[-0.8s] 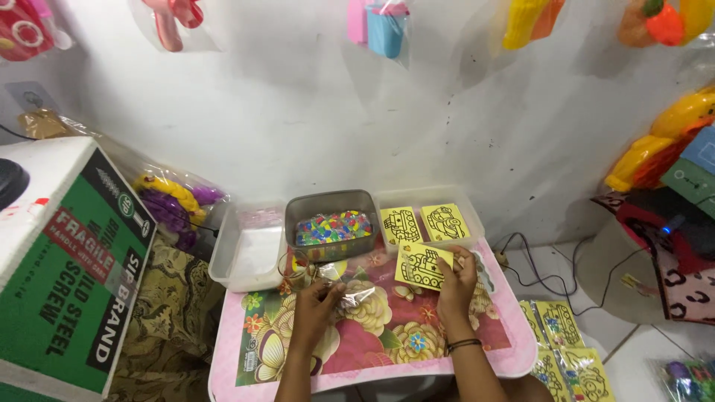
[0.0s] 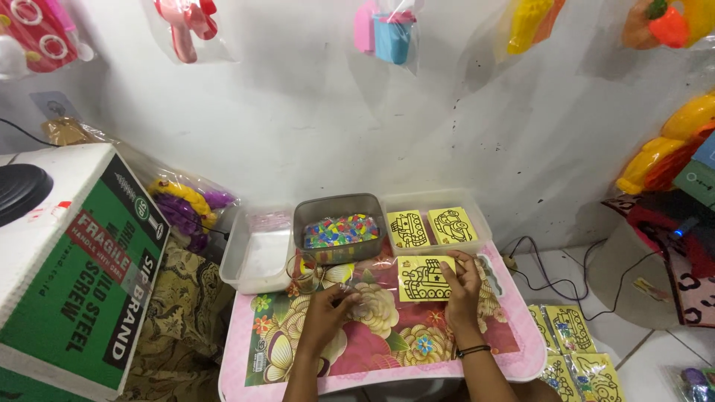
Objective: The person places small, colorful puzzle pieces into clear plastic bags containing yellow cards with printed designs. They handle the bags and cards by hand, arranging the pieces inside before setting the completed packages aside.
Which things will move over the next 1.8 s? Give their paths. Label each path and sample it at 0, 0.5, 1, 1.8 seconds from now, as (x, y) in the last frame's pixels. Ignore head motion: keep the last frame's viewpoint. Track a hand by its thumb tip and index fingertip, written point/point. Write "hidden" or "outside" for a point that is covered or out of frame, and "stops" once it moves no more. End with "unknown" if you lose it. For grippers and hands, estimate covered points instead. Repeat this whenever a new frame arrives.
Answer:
yellow card with tank drawing: (426, 278) (418, 279) (402, 285) (385, 286)
clear plastic bag: (366, 299) (370, 290) (384, 287) (389, 283)
right hand: (443, 265)/(448, 253) (423, 273)/(438, 252) (423, 275)/(423, 261) (424, 279)/(428, 251)

